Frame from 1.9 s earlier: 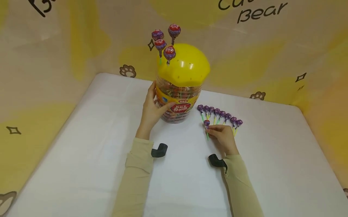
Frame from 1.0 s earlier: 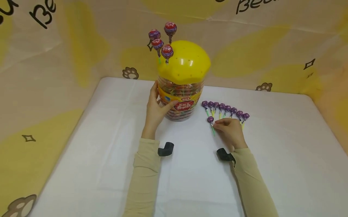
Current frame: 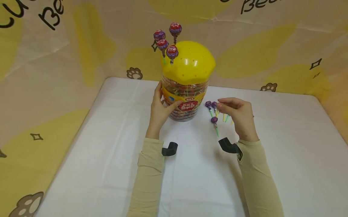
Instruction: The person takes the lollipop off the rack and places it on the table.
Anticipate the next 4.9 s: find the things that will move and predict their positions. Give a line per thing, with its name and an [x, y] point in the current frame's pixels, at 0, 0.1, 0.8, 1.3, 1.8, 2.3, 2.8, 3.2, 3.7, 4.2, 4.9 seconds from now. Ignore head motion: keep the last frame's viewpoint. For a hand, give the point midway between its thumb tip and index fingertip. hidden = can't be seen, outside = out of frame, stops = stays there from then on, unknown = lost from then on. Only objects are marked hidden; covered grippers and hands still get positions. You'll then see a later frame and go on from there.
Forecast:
purple lollipop with yellow stick: [175, 33] [175, 33] [175, 33] [175, 33] [175, 33] [175, 33] [177, 31] [187, 21] [203, 32] [222, 61] [231, 93]
right hand: [215, 102] [215, 96] [199, 59] [184, 46] [176, 38] [174, 39] [175, 36] [180, 30] [195, 42] [215, 69] [227, 101]

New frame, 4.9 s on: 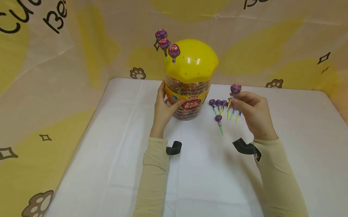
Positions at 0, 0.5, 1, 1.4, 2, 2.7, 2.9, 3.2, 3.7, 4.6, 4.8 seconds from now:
purple lollipop with yellow stick: [235, 91] [237, 102] [230, 114] [227, 118] stops
right hand: [231, 99] [234, 109] [228, 120] [227, 122] [227, 122] [226, 122] [227, 122] [228, 116] [216, 95] [180, 62] [175, 58]

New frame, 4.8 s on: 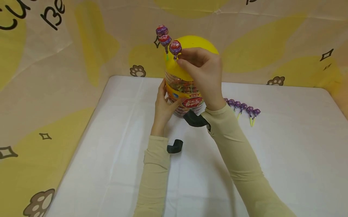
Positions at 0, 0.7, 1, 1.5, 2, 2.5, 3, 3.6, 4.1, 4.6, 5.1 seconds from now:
purple lollipop with yellow stick: [175, 50] [176, 47] [179, 45] [191, 43] [217, 63] [239, 90] [240, 104] [238, 113] [235, 117] stops
right hand: [177, 55] [173, 51] [176, 49] [184, 51] [209, 69] [233, 95] [238, 109] [236, 118] stops

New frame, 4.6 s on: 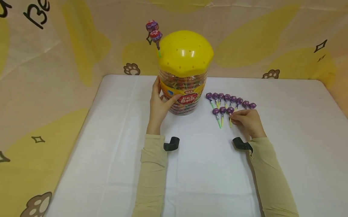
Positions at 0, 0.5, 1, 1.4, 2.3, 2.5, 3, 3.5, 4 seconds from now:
purple lollipop with green stick: [156, 39] [156, 39] [156, 39] [156, 39] [156, 39] [156, 39] [157, 38] [161, 31] [166, 33]
right hand: [230, 115] [233, 115] [227, 106] [216, 88] [167, 44] [163, 38] [153, 36] [159, 29] [164, 31]

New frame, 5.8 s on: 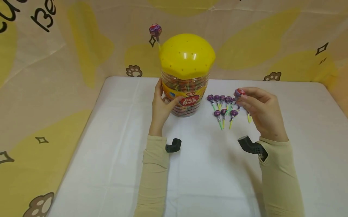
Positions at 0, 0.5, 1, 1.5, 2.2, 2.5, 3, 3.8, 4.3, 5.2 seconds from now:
purple lollipop with green stick: [238, 95] [247, 103] [247, 110] [244, 116] [243, 117] stops
right hand: [239, 93] [248, 101] [249, 108] [246, 114] [244, 115] [242, 115] [243, 116] [244, 105] [229, 86] [181, 49]

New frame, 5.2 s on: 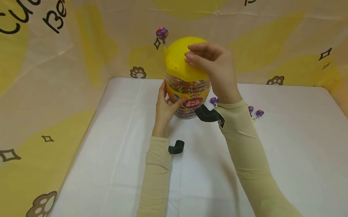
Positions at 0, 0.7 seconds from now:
right hand: [187, 52] [166, 34]

